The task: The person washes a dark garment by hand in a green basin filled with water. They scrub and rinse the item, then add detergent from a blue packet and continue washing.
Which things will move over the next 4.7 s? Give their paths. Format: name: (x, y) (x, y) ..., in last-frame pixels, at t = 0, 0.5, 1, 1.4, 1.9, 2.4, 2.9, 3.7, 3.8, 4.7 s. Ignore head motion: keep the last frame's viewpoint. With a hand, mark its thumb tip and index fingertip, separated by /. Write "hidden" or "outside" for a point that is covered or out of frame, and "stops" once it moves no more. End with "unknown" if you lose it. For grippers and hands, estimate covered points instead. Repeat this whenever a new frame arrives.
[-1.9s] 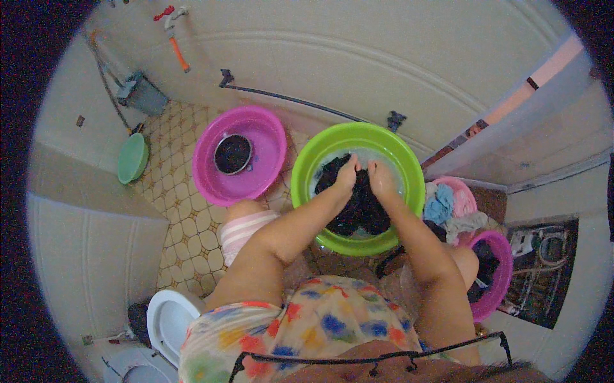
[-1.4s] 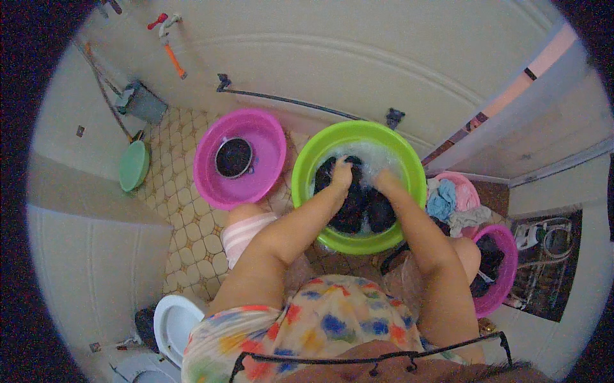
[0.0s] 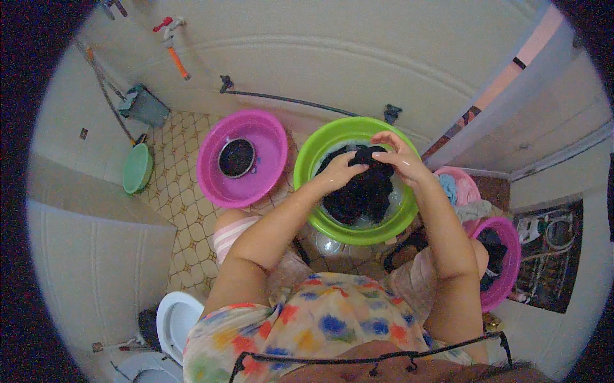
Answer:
black garment: (359, 186) (353, 171) (346, 186) (350, 185) (349, 192) (352, 190) (351, 190) (366, 191) (365, 195) (348, 195)
left hand: (367, 170)/(365, 160) (333, 145)/(339, 139) (340, 177)/(349, 162) (347, 144)/(358, 149) (344, 157)/(356, 160) (346, 174)/(344, 164) (345, 160)/(345, 154) (343, 199)/(348, 191) (335, 211)/(340, 205) (344, 167)/(336, 151)
right hand: (377, 157)/(375, 139) (385, 166)/(385, 157) (361, 181)/(372, 162) (357, 156)/(367, 153) (345, 162)/(347, 161) (369, 180)/(373, 156) (360, 187)/(359, 165) (399, 185)/(386, 168) (394, 187)/(381, 173) (352, 173)/(363, 162)

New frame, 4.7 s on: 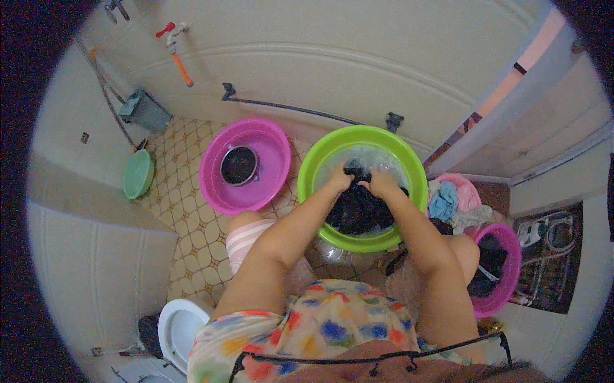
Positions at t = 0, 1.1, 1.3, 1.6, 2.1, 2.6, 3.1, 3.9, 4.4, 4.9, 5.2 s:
black garment: (359, 203) (364, 195) (361, 195) (358, 203) (349, 208) (364, 187) (358, 184) (358, 181) (369, 173) (354, 178) (357, 180)
left hand: (354, 176)/(347, 160) (358, 154)/(356, 158) (355, 168)/(343, 153) (353, 174)/(341, 159) (349, 151)/(360, 153) (354, 151)/(361, 152) (353, 212)/(348, 204) (334, 155)/(330, 157) (366, 195)/(360, 187) (330, 147)/(336, 143) (350, 163)/(356, 152)
right hand: (362, 181)/(373, 171) (377, 154)/(384, 152) (369, 173)/(379, 156) (370, 181)/(378, 171) (345, 176)/(352, 170) (387, 143)/(387, 146) (380, 188)/(389, 182) (394, 154)/(394, 158) (395, 133)/(392, 138) (370, 165)/(375, 152) (373, 160)/(369, 154)

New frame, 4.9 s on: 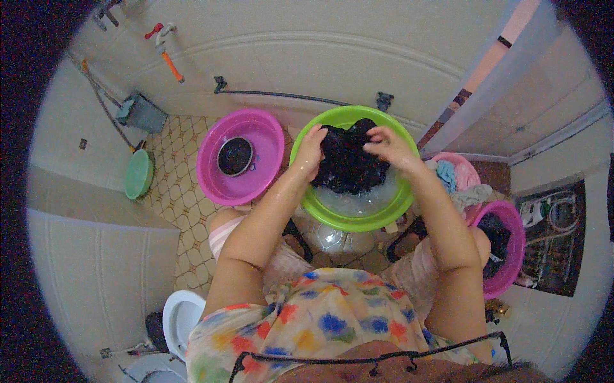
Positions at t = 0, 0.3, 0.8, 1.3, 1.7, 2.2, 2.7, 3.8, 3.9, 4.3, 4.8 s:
black garment: (351, 160) (354, 161) (375, 147) (355, 160) (366, 159) (347, 163) (345, 167) (357, 191) (358, 189) (352, 192) (360, 183)
left hand: (326, 131)/(332, 127) (346, 145)/(352, 135) (341, 157)/(342, 143) (344, 146)/(350, 132) (330, 151)/(329, 135) (325, 139)/(335, 135) (320, 127)/(338, 129) (353, 160)/(346, 149) (354, 151)/(349, 148) (346, 140)/(353, 142) (348, 145)/(355, 147)
right hand: (366, 147)/(371, 134) (369, 141)/(365, 136) (407, 114)/(400, 110) (363, 164)/(368, 142) (402, 129)/(402, 123) (365, 179)/(369, 148) (360, 168)/(362, 164) (363, 166)/(371, 152) (363, 157)/(373, 148) (341, 167)/(346, 164) (365, 146)/(368, 147)

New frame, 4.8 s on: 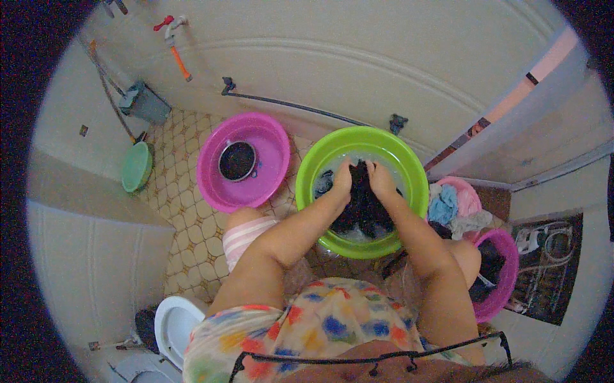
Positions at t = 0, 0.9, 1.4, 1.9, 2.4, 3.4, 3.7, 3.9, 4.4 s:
black garment: (360, 203) (351, 212) (359, 198) (354, 209) (354, 208) (352, 206) (359, 206) (363, 197) (360, 197)
left hand: (350, 162)/(357, 164) (351, 157)/(358, 160) (348, 159)/(349, 161) (355, 159)/(363, 161) (356, 160)/(368, 166) (353, 150)/(361, 155) (358, 156)/(366, 163) stops
right hand: (368, 167)/(371, 167) (342, 186)/(349, 185) (369, 168)/(377, 168) (357, 169)/(365, 163) (353, 175)/(358, 177) (345, 177)/(351, 175) (353, 172)/(359, 174) (369, 158)/(374, 160) (370, 163)/(379, 159)

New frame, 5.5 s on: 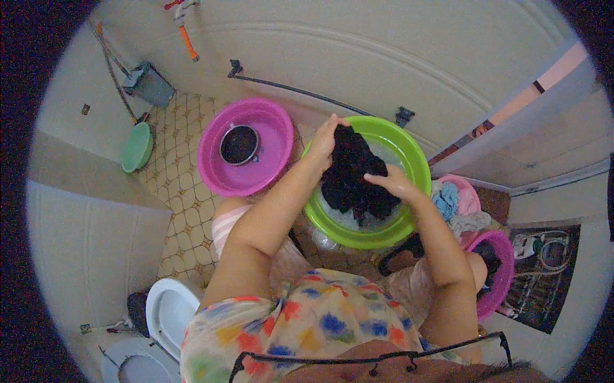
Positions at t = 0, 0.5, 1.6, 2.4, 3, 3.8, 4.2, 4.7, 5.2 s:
black garment: (354, 175) (381, 182) (359, 187) (357, 202) (359, 208) (361, 203) (358, 204) (364, 191) (361, 182)
left hand: (339, 121)/(345, 124) (372, 187)/(365, 172) (338, 145)/(345, 144) (363, 174)/(360, 160) (358, 155)/(367, 160) (363, 159)/(356, 154) (361, 153)/(369, 159) (352, 147)/(364, 151) (359, 152)/(359, 143)
right hand: (369, 174)/(370, 163) (407, 151)/(390, 152) (382, 171)/(379, 160) (370, 166)/(378, 160) (355, 169)/(360, 169) (363, 164)/(372, 158) (350, 173)/(355, 170) (375, 153)/(382, 150) (369, 172)/(376, 165)

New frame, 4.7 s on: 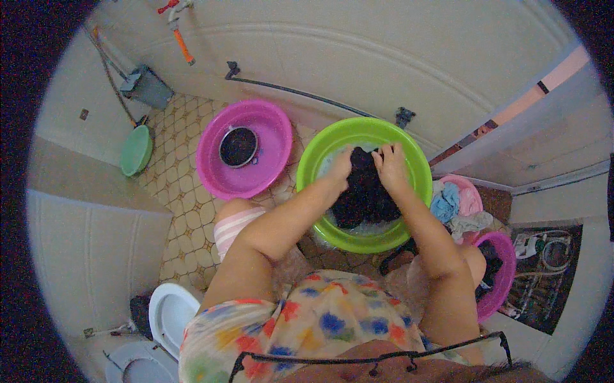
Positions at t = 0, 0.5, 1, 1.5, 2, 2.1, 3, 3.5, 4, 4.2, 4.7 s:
black garment: (365, 191) (361, 181) (364, 177) (366, 168) (356, 167) (363, 168) (354, 183) (367, 179) (369, 169) (367, 155) (372, 131)
left hand: (352, 146)/(365, 150) (359, 151)/(359, 142) (347, 158)/(346, 150) (346, 143)/(354, 136) (324, 139)/(329, 129) (335, 150)/(332, 131) (350, 175)/(356, 164) (367, 147)/(369, 135) (362, 182)/(360, 140) (372, 188)/(372, 158) (349, 150)/(352, 140)
right hand: (375, 153)/(382, 149) (370, 172)/(376, 164) (366, 164)/(375, 147) (353, 192)/(368, 167) (396, 175)/(398, 156) (406, 164)/(412, 147) (375, 179)/(371, 168) (372, 162)/(376, 137) (376, 134)/(374, 126) (390, 98)/(379, 97) (464, 72)/(450, 68)

